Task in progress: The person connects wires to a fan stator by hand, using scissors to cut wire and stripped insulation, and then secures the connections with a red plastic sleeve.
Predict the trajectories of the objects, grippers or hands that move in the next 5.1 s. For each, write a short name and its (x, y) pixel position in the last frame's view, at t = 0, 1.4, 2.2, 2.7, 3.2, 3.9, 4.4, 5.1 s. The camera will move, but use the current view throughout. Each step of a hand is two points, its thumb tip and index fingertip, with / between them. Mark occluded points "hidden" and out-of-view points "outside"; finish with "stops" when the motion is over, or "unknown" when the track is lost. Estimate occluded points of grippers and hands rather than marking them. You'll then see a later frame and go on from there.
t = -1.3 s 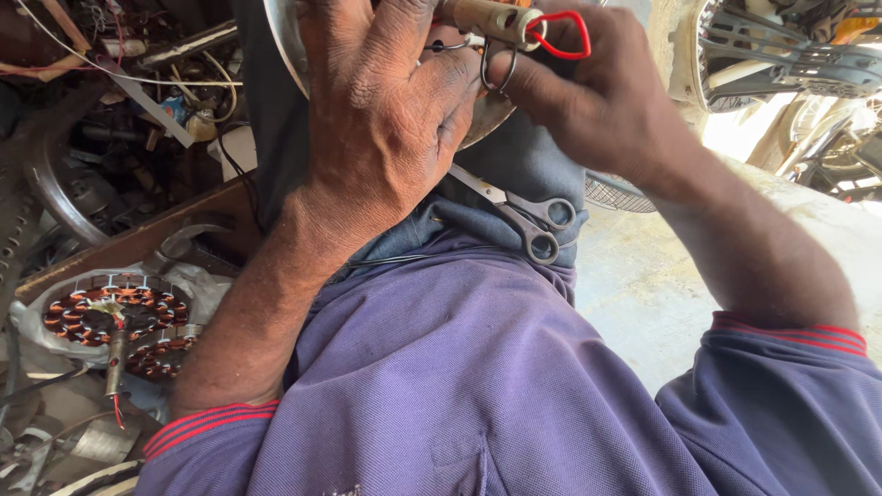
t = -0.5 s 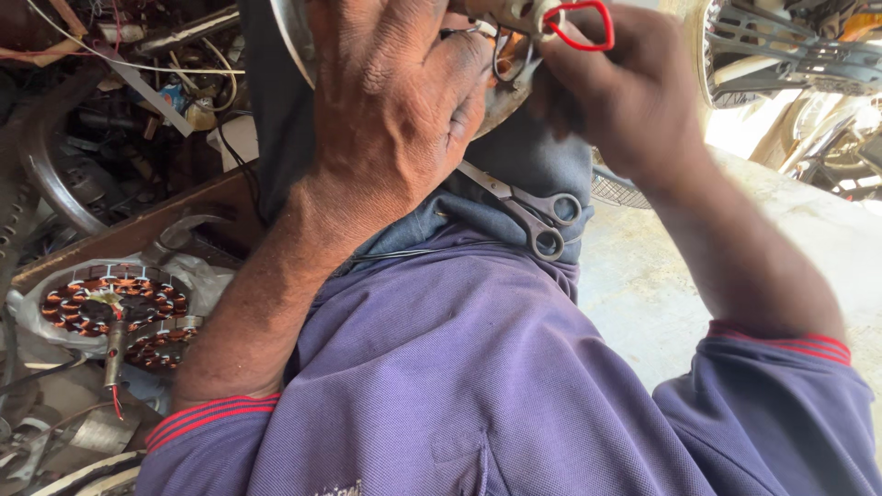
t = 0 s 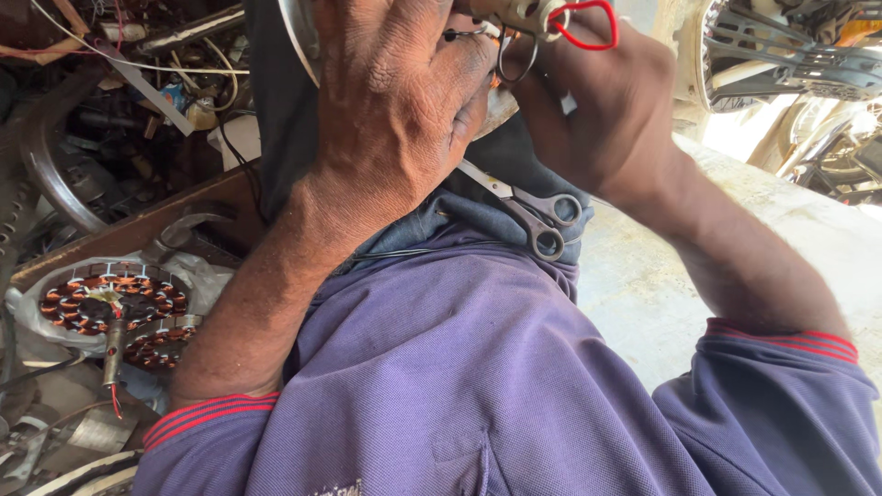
copper-wound fan stator with shaft and metal housing: (430, 17) (432, 11) (426, 11) (433, 10) (429, 11) (434, 10) (439, 3) (451, 1)
right hand: (517, 74)/(506, 39) (510, 61)/(512, 81) (527, 63)/(529, 38) (515, 75)/(535, 33) (519, 64)/(503, 25) (515, 73)/(524, 42) (518, 63)/(524, 44) (516, 93)/(523, 60)

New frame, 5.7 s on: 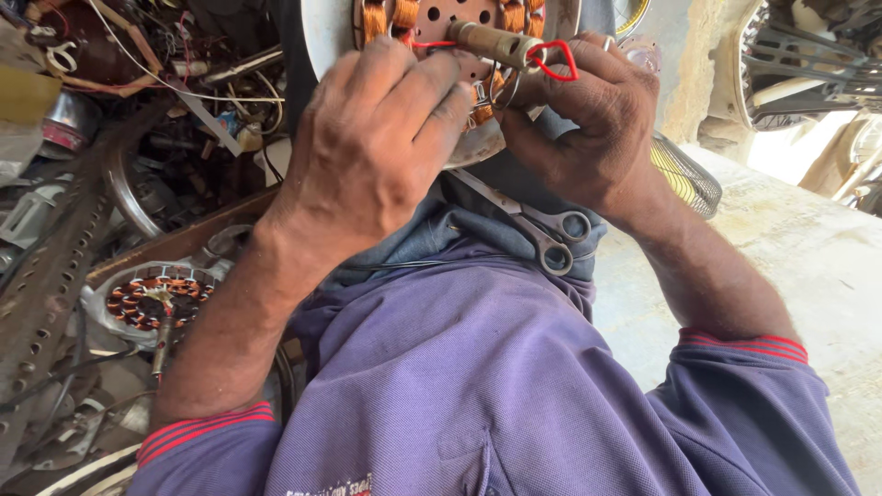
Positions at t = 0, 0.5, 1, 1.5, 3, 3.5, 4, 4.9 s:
copper-wound fan stator with shaft and metal housing: (449, 33) (457, 36) (468, 33) (467, 35) (474, 36) (474, 37) (475, 34) (485, 33)
left hand: (452, 128)/(456, 89) (467, 119)/(478, 89) (463, 120)/(473, 82) (471, 116)/(474, 83) (467, 109)/(477, 79) (472, 99)/(485, 79) (480, 120)/(489, 98) (475, 105)/(498, 85)
right hand: (514, 115)/(513, 104) (510, 123)/(513, 76) (497, 133)/(488, 85) (499, 126)/(484, 87) (487, 125)/(485, 64) (492, 109)/(489, 44) (487, 116)/(485, 54) (500, 115)/(506, 88)

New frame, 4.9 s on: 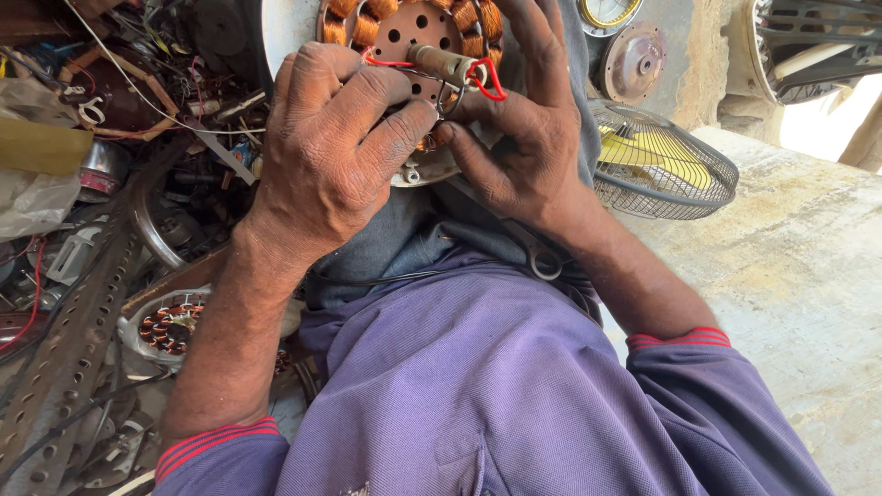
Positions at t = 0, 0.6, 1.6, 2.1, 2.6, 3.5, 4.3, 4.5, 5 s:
copper-wound fan stator with shaft and metal housing: (411, 52) (412, 57) (413, 62) (410, 64) (404, 61) (429, 54) (416, 76) (406, 70) (396, 65)
left hand: (408, 120)/(425, 99) (385, 109)/(404, 78) (381, 92)/(376, 70) (383, 77)/(371, 69) (405, 102)/(408, 97) (490, 203)/(487, 162) (426, 135)/(425, 117) (416, 127)/(414, 117) (395, 112)/(383, 93)
right hand: (445, 124)/(446, 99) (404, 132)/(411, 77) (420, 128)/(418, 90) (453, 133)/(457, 108) (447, 105)/(466, 45) (440, 186)/(457, 136) (515, 131)/(530, 110) (478, 160)/(493, 120) (462, 142)/(473, 122)

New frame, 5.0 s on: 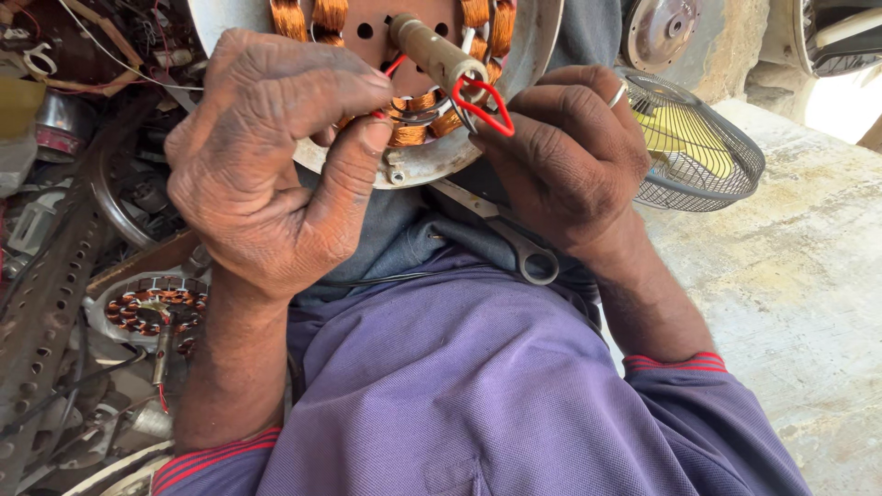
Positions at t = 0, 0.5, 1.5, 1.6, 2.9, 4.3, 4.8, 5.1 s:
copper-wound fan stator with shaft and metal housing: (393, 34) (379, 37) (376, 220) (381, 222) (405, 210) (419, 211) stops
left hand: (388, 102)/(373, 80) (413, 103)/(423, 17) (379, 181)/(377, 156) (378, 199)/(366, 157) (429, 298)/(437, 236) (457, 291)/(489, 239) (459, 284)/(490, 234) (456, 278)/(488, 224)
right hand: (471, 130)/(486, 110) (497, 141)/(523, 111) (447, 288)/(395, 162) (447, 291)/(395, 164) (469, 276)/(412, 166) (461, 277)/(422, 165) (468, 281)/(420, 170) (465, 269)/(423, 174)

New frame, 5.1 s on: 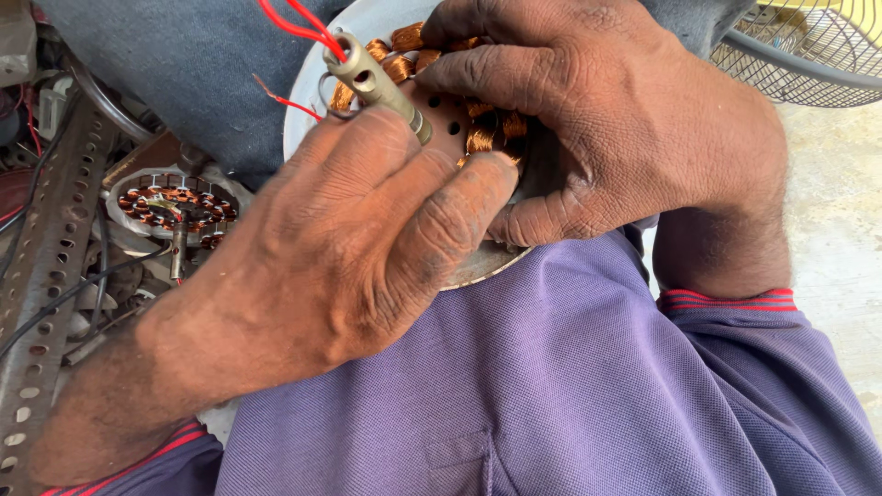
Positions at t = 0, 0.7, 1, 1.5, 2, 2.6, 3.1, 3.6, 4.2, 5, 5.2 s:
copper-wound fan stator with shaft and metal housing: (425, 131) (423, 130) (441, 134) (438, 147) (411, 175) (397, 185) (391, 217) (415, 220) (353, 325) (367, 216) (367, 216)
short white insulating sleeve: hidden hidden hidden hidden hidden hidden hidden hidden (429, 137) (434, 338) (435, 368)
left hand: (463, 227)/(505, 157) (497, 237)/(574, 196) (398, 240)/(431, 197) (339, 182)/(312, 163) (412, 218)/(396, 198) (422, 275)/(403, 235) (272, 243)/(215, 208) (288, 221)/(251, 200) (265, 363)/(104, 392) (402, 357)/(374, 352) (402, 370)/(378, 365)
right hand: (484, 211)/(427, 76) (500, 210)/(424, 77) (521, 224)/(436, 83) (519, 238)/(442, 78) (434, 231)/(441, 189) unknown

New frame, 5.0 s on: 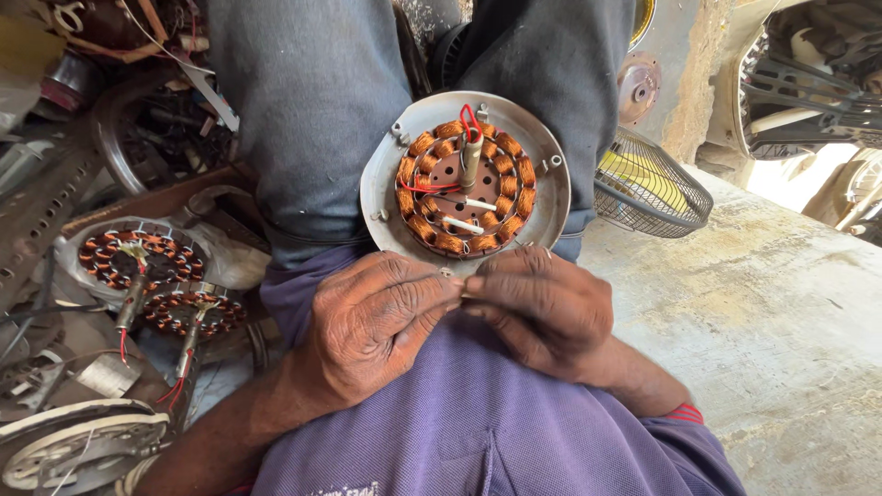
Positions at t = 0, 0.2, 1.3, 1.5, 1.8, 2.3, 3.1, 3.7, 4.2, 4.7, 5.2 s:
short white insulating sleeve: (495, 274) (487, 304) hidden hidden hidden hidden (512, 199) (517, 197) (514, 201) (502, 205) (506, 202)
left hand: (457, 304)/(456, 280) (458, 313)/(457, 290) (489, 217)/(495, 198) (497, 207)/(505, 179) (493, 215)/(510, 179) (493, 216)/(496, 192) (497, 208)/(488, 194) (494, 205)/(486, 188) (496, 214)/(494, 196) (476, 215)/(487, 187) (475, 214)/(480, 186)
right hand: (473, 308)/(478, 283) (478, 316)/(479, 285) (537, 195)/(538, 192) (533, 197)/(545, 180) (511, 202)/(529, 181) (521, 202)/(527, 188) (528, 205)/(532, 187) (526, 209)/(536, 193) (526, 209)/(534, 195) (526, 209)/(526, 202) (521, 210)/(525, 200)

